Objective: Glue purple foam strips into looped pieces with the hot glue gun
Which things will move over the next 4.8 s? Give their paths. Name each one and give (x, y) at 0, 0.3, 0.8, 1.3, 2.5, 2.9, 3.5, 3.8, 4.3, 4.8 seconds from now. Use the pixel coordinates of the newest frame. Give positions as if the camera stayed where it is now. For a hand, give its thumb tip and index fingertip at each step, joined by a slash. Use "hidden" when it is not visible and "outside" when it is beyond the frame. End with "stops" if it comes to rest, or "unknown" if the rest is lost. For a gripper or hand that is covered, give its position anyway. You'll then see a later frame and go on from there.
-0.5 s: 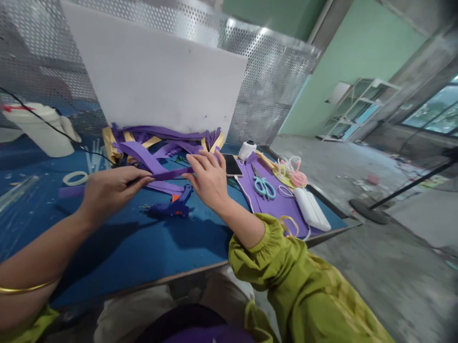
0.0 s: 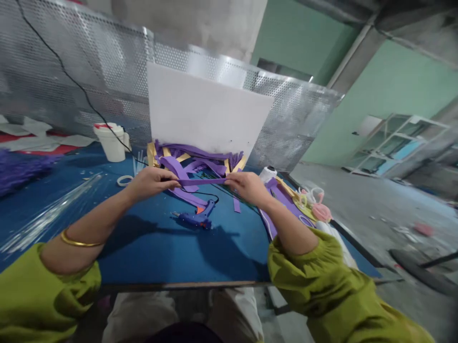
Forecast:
folded purple foam strip: (203, 182) (211, 159) (203, 150) (196, 150) hidden hidden hidden hidden hidden hidden
wide purple foam strip: (179, 171) (179, 171) (179, 171) (179, 171) (211, 128) (202, 202) (196, 239) (201, 237) (192, 236) (181, 210)
blue hot glue gun: (196, 219) (196, 219) (196, 219) (196, 219) (196, 219) (196, 219) (197, 222) (198, 214) (215, 187) (200, 180)
left hand: (179, 184)/(178, 187) (175, 156)/(173, 158) (180, 146)/(177, 144) (180, 136)/(175, 131) (185, 158)/(181, 161) (142, 205)/(143, 203) (151, 233)/(153, 234) (154, 228)/(155, 231) (150, 223)/(147, 223) (143, 201)/(145, 193)
right hand: (227, 180)/(226, 186) (245, 166)/(247, 171) (234, 161)/(233, 161) (212, 159)/(210, 158) (243, 108)/(235, 100) unknown

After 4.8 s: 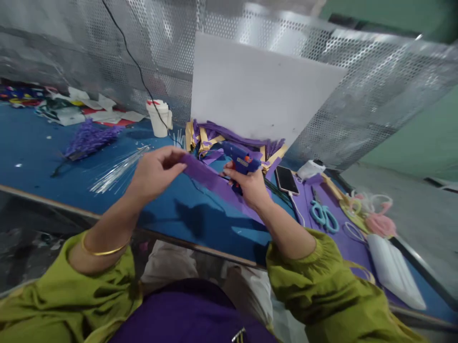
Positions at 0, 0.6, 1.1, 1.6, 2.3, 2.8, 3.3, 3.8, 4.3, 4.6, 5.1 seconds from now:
wide purple foam strip: (218, 186) (238, 185) (229, 181) (221, 189) (210, 201) stops
blue hot glue gun: (242, 159) (257, 155) (253, 160) (269, 156) (259, 168) (259, 167) (259, 167) (259, 168) (258, 168) (255, 168) (253, 169)
left hand: (187, 171)/(188, 164) (229, 133)/(227, 138) (221, 127)/(218, 130) unknown
right hand: (223, 171)/(227, 170) (241, 163)/(246, 162) (237, 164)/(241, 166) (258, 151)/(254, 158) (245, 172)/(246, 176) (246, 170)/(247, 178) (246, 170)/(248, 181) (246, 170)/(249, 182) (243, 171)/(248, 182) (242, 172)/(248, 183) (240, 173)/(248, 185)

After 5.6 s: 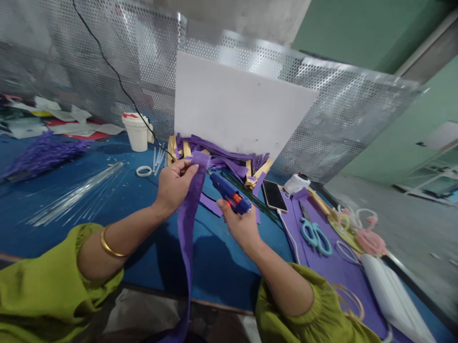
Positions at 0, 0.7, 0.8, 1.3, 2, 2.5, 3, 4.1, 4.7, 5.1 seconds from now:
wide purple foam strip: (185, 225) (185, 223) (185, 223) (185, 222) (183, 221) (186, 218) (203, 215) (220, 187) (224, 186) (224, 187)
blue hot glue gun: (230, 192) (226, 194) (226, 195) (227, 194) (228, 190) (210, 217) stops
left hand: (200, 165)/(200, 165) (197, 163)/(198, 163) (197, 162)/(198, 163) (196, 162)/(198, 162) (194, 159)/(194, 161) (198, 162)/(194, 161) (188, 158)/(186, 157) (209, 182)/(208, 184) (215, 189)/(211, 183) (216, 191)/(208, 188)
right hand: (215, 199)/(227, 212) (212, 202)/(225, 213) (211, 202)/(224, 214) (213, 199)/(222, 213) (217, 198)/(225, 204) (222, 219)/(208, 209) (206, 226)/(196, 215) (224, 194)/(230, 192) (227, 193)/(233, 193) (227, 193)/(234, 196)

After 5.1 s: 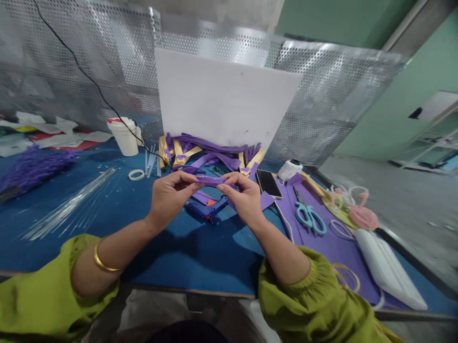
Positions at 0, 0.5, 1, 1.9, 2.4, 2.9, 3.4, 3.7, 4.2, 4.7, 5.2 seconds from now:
wide purple foam strip: (213, 180) (211, 183) (212, 184) (213, 187) (213, 186) (212, 190) (211, 190) (211, 190) (211, 188) stops
left hand: (205, 185)/(198, 184) (204, 184)/(193, 186) (204, 184)/(194, 168) (210, 188)/(207, 185) (210, 188)/(207, 185) (213, 193)/(209, 189) (211, 192)/(208, 188) (210, 190)/(209, 190) (206, 185)/(205, 189) (199, 176)/(200, 180) (204, 182)/(205, 183)
right hand: (217, 186)/(224, 188) (216, 185)/(225, 190) (219, 183)/(228, 191) (218, 185)/(228, 194) (218, 186)/(226, 194) (214, 191)/(222, 199) (214, 191)/(217, 198) (212, 193)/(216, 199) (217, 189)/(220, 195) stops

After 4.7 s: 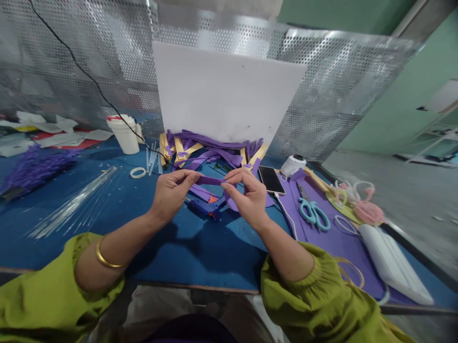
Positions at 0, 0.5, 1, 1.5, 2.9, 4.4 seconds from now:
wide purple foam strip: (213, 181) (214, 183) (214, 188) (215, 181) hidden (164, 238)
blue hot glue gun: (207, 208) (207, 208) (207, 208) (207, 208) (203, 207) (215, 186)
left hand: (201, 173)/(202, 177) (206, 179)/(207, 180) (212, 188)/(212, 189) (208, 182)/(205, 177) unknown
right hand: (223, 182)/(227, 189) (221, 184)/(225, 191) (215, 190)/(219, 195) (221, 186)/(223, 187) (225, 207)/(209, 200) (210, 197)/(214, 197)

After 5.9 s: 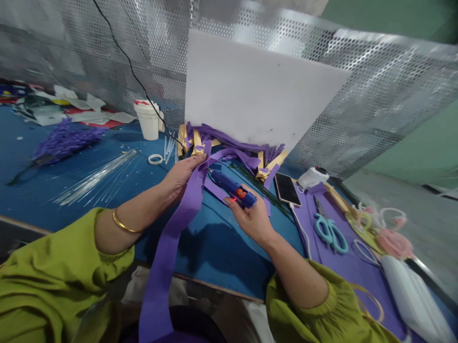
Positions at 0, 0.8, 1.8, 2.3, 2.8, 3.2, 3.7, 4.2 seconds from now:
wide purple foam strip: (175, 227) (174, 228) (175, 232) (192, 239) (192, 241) (193, 239) (186, 236) (182, 235)

